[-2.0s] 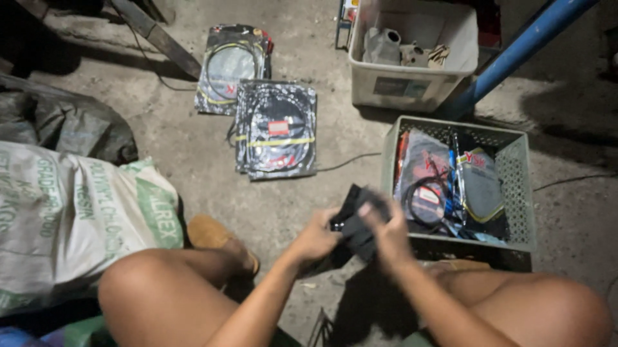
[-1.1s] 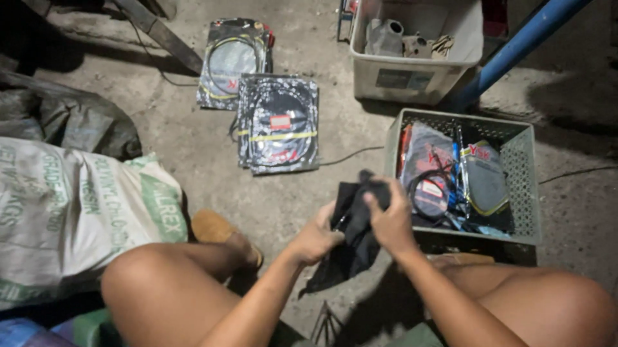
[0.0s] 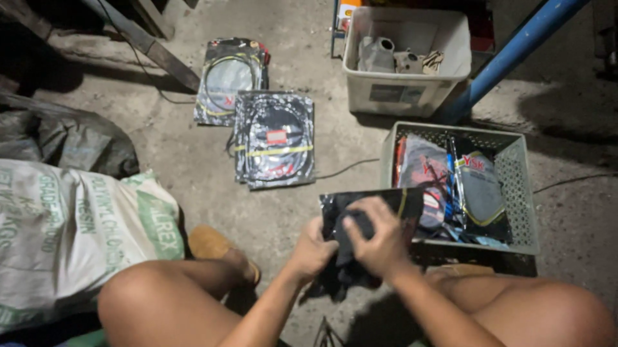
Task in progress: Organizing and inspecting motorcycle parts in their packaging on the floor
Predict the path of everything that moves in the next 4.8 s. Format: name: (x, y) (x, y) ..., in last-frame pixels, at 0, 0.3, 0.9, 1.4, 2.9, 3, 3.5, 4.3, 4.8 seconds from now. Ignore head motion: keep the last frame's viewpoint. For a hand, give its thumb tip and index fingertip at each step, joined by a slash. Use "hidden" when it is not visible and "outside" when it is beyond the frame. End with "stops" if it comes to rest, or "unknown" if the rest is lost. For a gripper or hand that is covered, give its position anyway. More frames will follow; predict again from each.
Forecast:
dark wiping cloth: (351, 246) (356, 237) (421, 204) (457, 238) (349, 239) (371, 223) (351, 241) (371, 214) (360, 221)
black YSK parts packet: (372, 224) (339, 227) (347, 231) (343, 226) (332, 248) (332, 268) (352, 220) (334, 246) (340, 233)
left hand: (339, 246)/(350, 226) (333, 249)/(349, 236) (310, 242)/(318, 243) (283, 217)/(287, 207) (338, 241)/(349, 209) (354, 255)/(371, 229) (331, 247)/(353, 216) (337, 246)/(352, 219) (331, 239)/(350, 219)
right hand: (347, 219)/(348, 211) (361, 214)/(363, 207) (419, 190)/(414, 189) (430, 205)/(419, 177) (350, 209)/(356, 199) (389, 186)/(391, 181) (344, 229)/(349, 224) (387, 182)/(390, 176) (374, 191)/(377, 189)

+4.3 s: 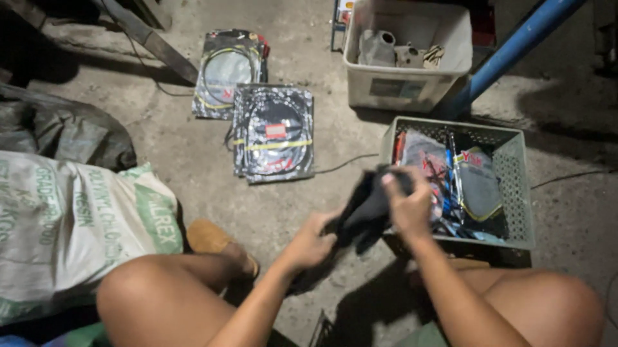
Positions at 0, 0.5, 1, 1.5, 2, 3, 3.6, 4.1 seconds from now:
dark wiping cloth: (371, 210) (359, 217) (340, 242) (370, 207) (383, 214) (341, 237) (368, 216) (394, 219)
black YSK parts packet: (333, 241) (340, 228) (336, 230) (338, 219) (335, 229) (344, 218) (342, 212) (329, 218)
left hand: (336, 241)/(352, 214) (330, 234)/(349, 214) (332, 205)/(337, 212) (314, 195)/(317, 193) (304, 209)/(307, 197) (321, 196)/(336, 204) (311, 195)/(333, 197) (274, 183)/(294, 178)
right hand: (387, 178)/(390, 173) (374, 187)/(377, 185) (338, 224)/(341, 213) (389, 184)/(407, 161) (387, 181)/(396, 174) (329, 217)/(332, 213) (363, 195)/(366, 194) (383, 195)/(379, 185)

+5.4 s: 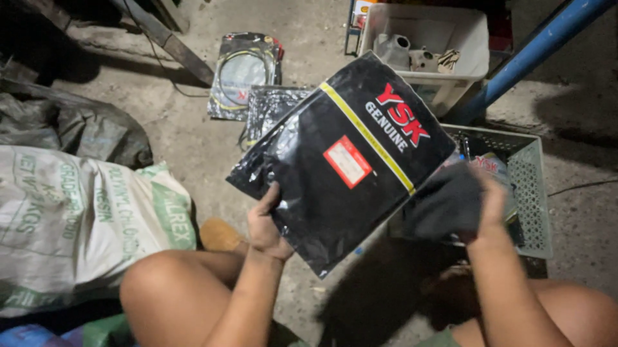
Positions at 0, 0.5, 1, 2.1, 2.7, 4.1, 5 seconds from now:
dark wiping cloth: (446, 204) (353, 210) (339, 225) (404, 178) (361, 213) (450, 252) (432, 210)
black YSK parts packet: (340, 164) (337, 182) (351, 184) (369, 218) (366, 216) (373, 168) (382, 175)
left hand: (274, 186)/(295, 180) (305, 187)/(326, 184) (324, 199)/(341, 203) (338, 220)/(363, 221) (350, 233)/(360, 230) (309, 176)/(320, 179) (356, 203)/(345, 195)
right hand: (456, 174)/(434, 172) (353, 218)/(356, 184) (328, 252)/(339, 199) (412, 194)/(402, 161) (381, 229)/(379, 184) (441, 189)/(427, 199) (423, 201)/(435, 203)

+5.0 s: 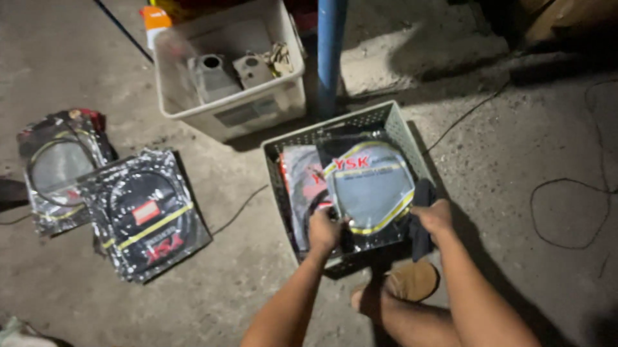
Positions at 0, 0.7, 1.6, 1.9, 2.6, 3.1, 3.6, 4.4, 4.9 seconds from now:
dark wiping cloth: (421, 220) (379, 203) (340, 244) (340, 226) (331, 260) (355, 253) (345, 262) (358, 276) (359, 263)
black YSK parts packet: (369, 191) (461, 206) stops
black YSK parts packet: (148, 214) (148, 214) (148, 214) (302, 123) (292, 197) (280, 217) (278, 206) (232, 177) (206, 150)
black YSK parts packet: hidden hidden hidden hidden hidden (276, 237) (286, 247) (322, 250) (331, 221)
left hand: (345, 219)/(334, 212) (337, 234)/(336, 234) (277, 212)/(271, 208) (260, 190)/(254, 187) (286, 249)/(292, 225) (254, 218)/(251, 211) (281, 224)/(264, 217) (254, 157)/(236, 143) (249, 154)/(241, 145)
right hand: (412, 212)/(424, 212) (393, 173)/(397, 186) (341, 215)/(349, 202) (339, 197)/(345, 191) (328, 235)/(320, 230) (342, 231)/(346, 215) (335, 246)/(334, 221) (353, 254)/(360, 254) (354, 232)/(364, 238)

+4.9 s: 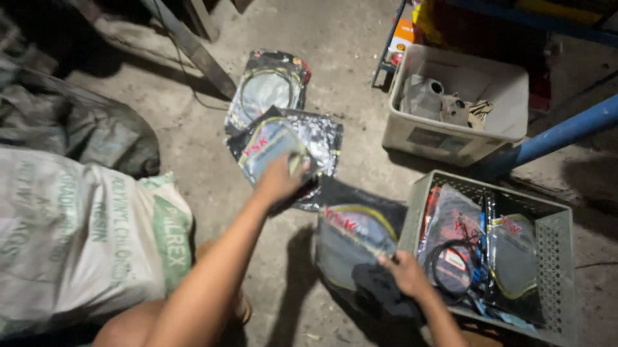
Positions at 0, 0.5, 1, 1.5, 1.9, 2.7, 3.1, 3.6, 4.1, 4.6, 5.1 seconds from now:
dark wiping cloth: (384, 293) (421, 283) (406, 252) (398, 249) (377, 270) (366, 266) (380, 262) (375, 264) (401, 252) (387, 269) (379, 272)
black YSK parts packet: (273, 157) (287, 169) stops
black YSK parts packet: (362, 246) (359, 249) (365, 257) (362, 300) (357, 292) (362, 307) (363, 302) (354, 301) (356, 295) (361, 287) (352, 296)
left hand: (304, 167)/(297, 159) (327, 227)/(338, 222) (351, 259)/(352, 255) (354, 288)/(374, 266) (353, 284)/(376, 259) (358, 275)/(371, 261) (358, 270)/(376, 249) (356, 269)/(370, 259) (371, 271)/(376, 247) (356, 271)/(375, 245) (360, 270)/(368, 270)
right hand: (384, 261)/(393, 269) (418, 243)/(417, 248) (409, 238)/(418, 210) (391, 242)/(394, 224) (362, 273)/(363, 262) (369, 269)/(371, 250) (373, 260)/(372, 248) (366, 266)/(364, 249) (389, 246)/(390, 236) (374, 267)/(374, 257) (375, 259)/(374, 259)

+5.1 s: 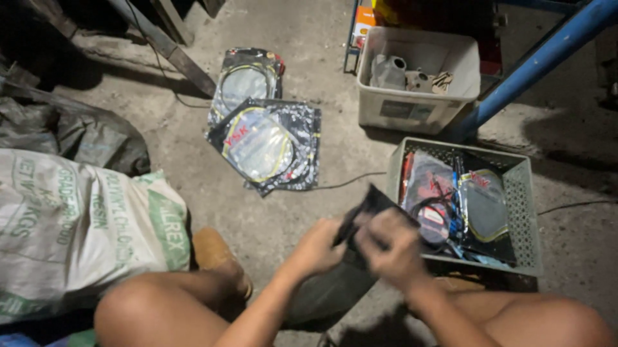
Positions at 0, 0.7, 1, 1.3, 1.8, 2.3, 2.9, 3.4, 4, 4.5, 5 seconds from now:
dark wiping cloth: (365, 241) (381, 229) (367, 229) (350, 245) (385, 219) (383, 215) (351, 242) (354, 236) (352, 235) (357, 221) (396, 221)
black YSK parts packet: (340, 268) (340, 247) (370, 219) (353, 222) (365, 238) (367, 248) (362, 231) (354, 224) (374, 221) (400, 220) (372, 237)
left hand: (346, 241)/(354, 241) (357, 250)/(349, 208) (346, 240)/(341, 208) (323, 216)/(351, 222) (328, 223)/(358, 239) (337, 225)/(370, 239) (323, 219)/(348, 222) (331, 225)/(358, 225) (333, 231)/(360, 233) (363, 234)/(366, 236) (351, 230)/(354, 239)
right hand: (360, 229)/(359, 229) (387, 204)/(394, 186) (368, 219)/(372, 195) (344, 249)/(346, 225) (379, 199)/(390, 195) (397, 203)/(399, 187) (348, 233)/(352, 220) (352, 224)/(356, 211) (346, 242)/(358, 232) (358, 225)/(366, 212) (419, 195)/(432, 177)

